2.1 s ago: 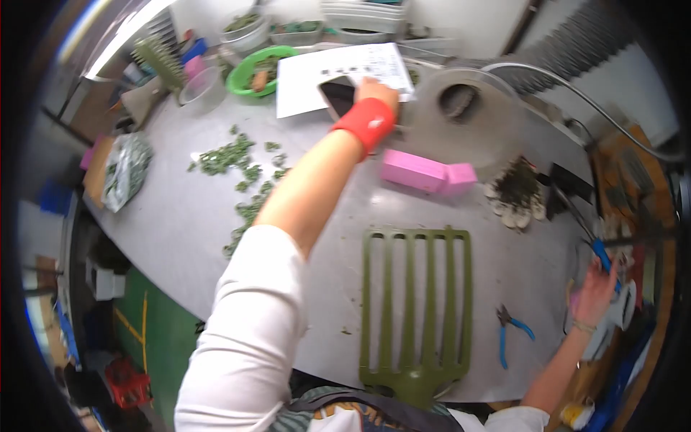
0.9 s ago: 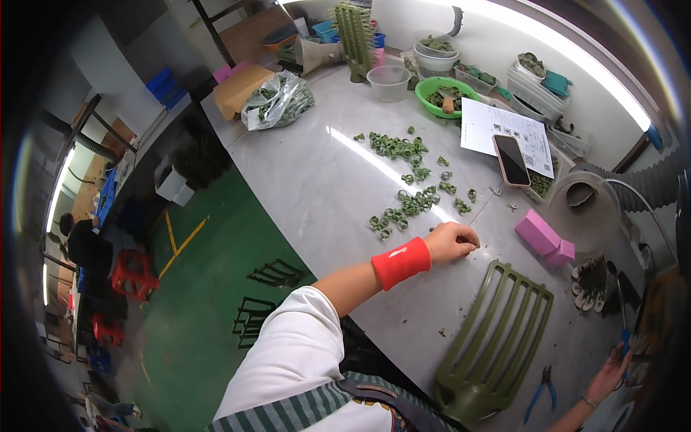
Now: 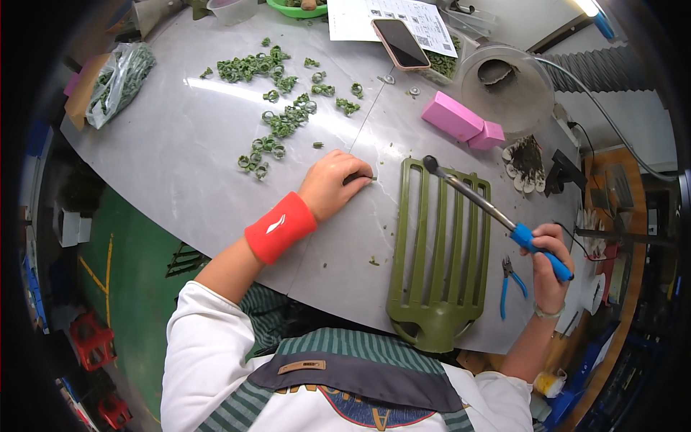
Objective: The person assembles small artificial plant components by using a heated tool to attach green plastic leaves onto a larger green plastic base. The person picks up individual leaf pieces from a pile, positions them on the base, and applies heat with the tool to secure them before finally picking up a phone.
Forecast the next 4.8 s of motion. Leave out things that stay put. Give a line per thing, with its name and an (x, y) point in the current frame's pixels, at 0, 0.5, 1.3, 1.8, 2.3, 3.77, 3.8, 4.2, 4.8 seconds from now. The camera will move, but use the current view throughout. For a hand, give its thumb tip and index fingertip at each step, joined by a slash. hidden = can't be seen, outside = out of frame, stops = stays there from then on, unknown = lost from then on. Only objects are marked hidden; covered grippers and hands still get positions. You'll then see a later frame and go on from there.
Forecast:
blue-handled soldering iron: (503, 220) (480, 215) (482, 262) (488, 267) (514, 256) (482, 221) (481, 220) (492, 235) (490, 245)
small green plastic peg: (373, 178) (394, 168) (401, 168) (401, 168) (401, 168) hidden hidden hidden hidden
left hand: (366, 181)/(368, 176) (390, 171)/(393, 164) (390, 336)/(406, 323) (388, 333)/(402, 327) (349, 85)/(343, 80) (405, 164)/(412, 154) (405, 164)/(412, 154) (403, 162)/(411, 149) (343, 111)/(348, 109)
right hand: (540, 255)/(536, 242) (510, 241)/(506, 229) (516, 282)/(511, 272) (523, 290)/(516, 281) (550, 282)/(543, 277) (517, 236)/(503, 229) (516, 235)/(503, 228) (533, 249)/(520, 245) (535, 259)/(521, 255)

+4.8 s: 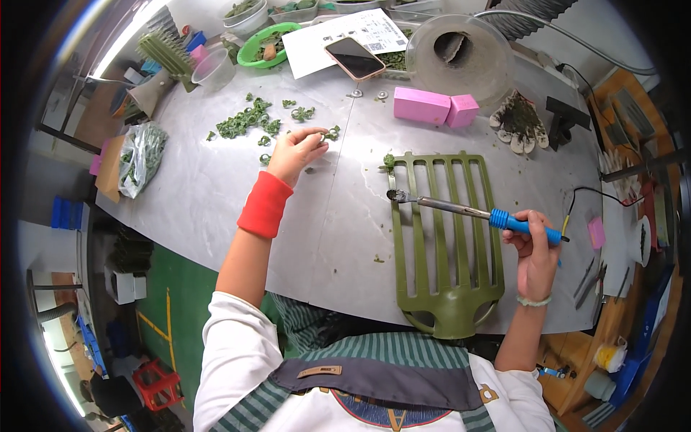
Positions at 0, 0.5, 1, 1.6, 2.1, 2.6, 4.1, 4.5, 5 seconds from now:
blue-handled soldering iron: (483, 215) (492, 216) (498, 220) (489, 198) (500, 204) (507, 215) (553, 209) (558, 213) (551, 214)
clear plastic bag of green parts: (141, 158) (141, 158) (141, 158) (141, 158) (141, 158) (141, 158) (154, 175) (156, 173) (149, 177)
green plastic leaf piece: (327, 135) (366, 168) (356, 168) (409, 159) (412, 156) (398, 162) stops
left hand: (319, 136)/(324, 133) (364, 170)/(367, 163) (343, 168)/(347, 157) (401, 161)/(405, 151) (408, 162)/(411, 147) (224, 151)/(219, 147) (158, 179)/(158, 181) (159, 184)/(159, 184) (148, 171)/(149, 165)
right hand: (536, 215)/(522, 216) (539, 221)/(527, 218) (532, 223)/(518, 220) (532, 204)/(518, 201) (545, 206)/(532, 205) (562, 219)/(550, 221) (587, 250)/(604, 231) (591, 252)/(601, 230) (601, 244)/(596, 234)

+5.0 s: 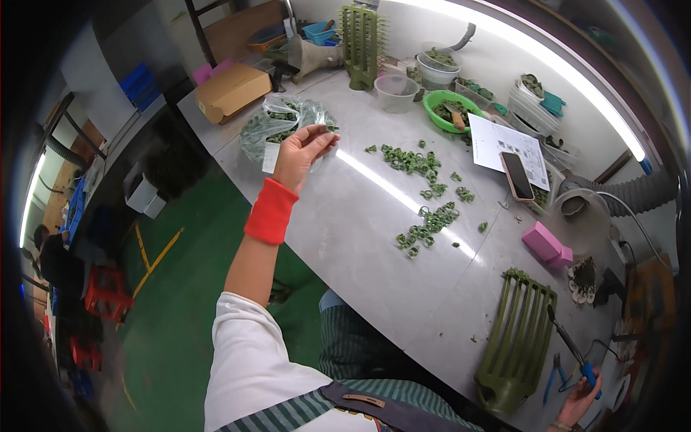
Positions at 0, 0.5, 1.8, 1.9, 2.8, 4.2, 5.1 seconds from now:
blue-handled soldering iron: (575, 352) (577, 362) (573, 366) (573, 366) (573, 365) (569, 364) (551, 329)
green plastic ring piece: (330, 130) (418, 158) (508, 188) (509, 189) (493, 186) hidden hidden
left hand: (326, 134)/(328, 129) (408, 170)/(413, 157) (495, 202)/(507, 192) (498, 203)/(507, 196) (484, 203)/(491, 195) (424, 238)/(437, 234) (504, 282)/(510, 274)
right hand: (600, 381)/(598, 374) (597, 387)/(594, 381) (593, 391)/(592, 384) (595, 392)/(591, 386) (593, 391)/(591, 384) (592, 387)/(588, 381) (577, 340)/(568, 338)

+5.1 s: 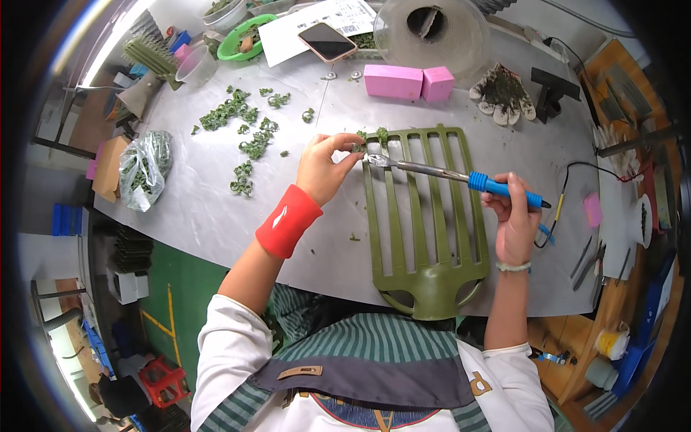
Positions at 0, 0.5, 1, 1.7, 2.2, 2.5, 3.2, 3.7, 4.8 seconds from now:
blue-handled soldering iron: (461, 178) (448, 173) (457, 194) (468, 196) (470, 188) (463, 185) (457, 186) (466, 203) (469, 209)
green plastic leaf piece: hidden hidden hidden (300, 128) (358, 157) (361, 157) (361, 161) stops
green plastic leaf piece: hidden hidden hidden hidden hidden hidden hidden (270, 180) (367, 172)
left hand: (359, 156)/(361, 143) (360, 155)/(365, 143) (253, 147)/(249, 134) (297, 119)/(304, 116) (360, 164)/(365, 150) (361, 164)/(366, 149) (361, 168)/(364, 156) (269, 184)/(269, 171) (359, 173)/(357, 158)
right hand: (515, 178)/(500, 180) (497, 171)/(482, 174) (521, 187)/(506, 191) (535, 192)/(519, 198) (527, 187)/(512, 189) (517, 184)/(501, 188) (508, 182)/(493, 187) (531, 195)/(515, 201) (530, 201)/(513, 209)

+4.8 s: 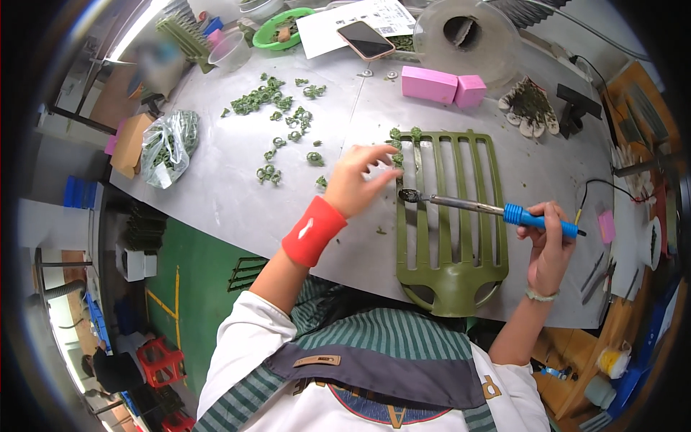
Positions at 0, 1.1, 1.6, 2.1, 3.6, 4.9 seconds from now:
blue-handled soldering iron: (494, 211) (505, 220) (489, 211) (500, 225) (497, 238) (502, 246)
green plastic leaf piece: hidden (369, 178) (400, 182) stops
left hand: (391, 168)/(390, 152) (366, 183)/(373, 168) (399, 187)/(404, 175) (350, 146)/(343, 141) (317, 169)/(306, 169) (340, 185)/(339, 171)
right hand: (552, 207)/(536, 214) (556, 221)/(541, 222) (537, 209)/(521, 212) (559, 221)/(541, 231) (558, 229)/(541, 239) (564, 236)/(549, 248)

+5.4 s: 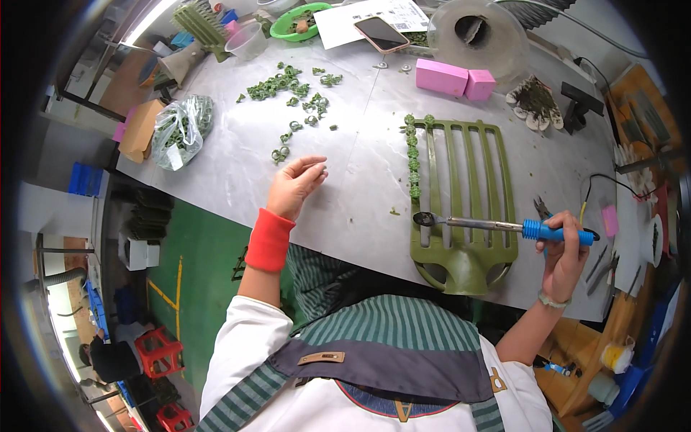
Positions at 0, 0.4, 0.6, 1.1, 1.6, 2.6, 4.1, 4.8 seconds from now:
blue-handled soldering iron: (511, 227) (513, 226) (508, 226) (501, 222) (507, 236) (503, 234) (507, 160) (516, 175)
green plastic leaf piece: hidden (389, 205) (406, 207) (413, 206) stops
left hand: (318, 167)/(321, 160) (387, 215)/(395, 203) (401, 211)/(407, 199) (409, 212)/(415, 201) (289, 149)/(285, 140) (408, 227)/(417, 216) (425, 132)/(428, 121) (326, 103)/(324, 98)
right hand: (572, 217)/(556, 226) (572, 218)/(556, 226) (567, 218)/(552, 225) (552, 214)/(537, 220) (566, 222)/(552, 234) (555, 222)/(541, 230) (553, 163)/(539, 165) (572, 175)/(557, 178)

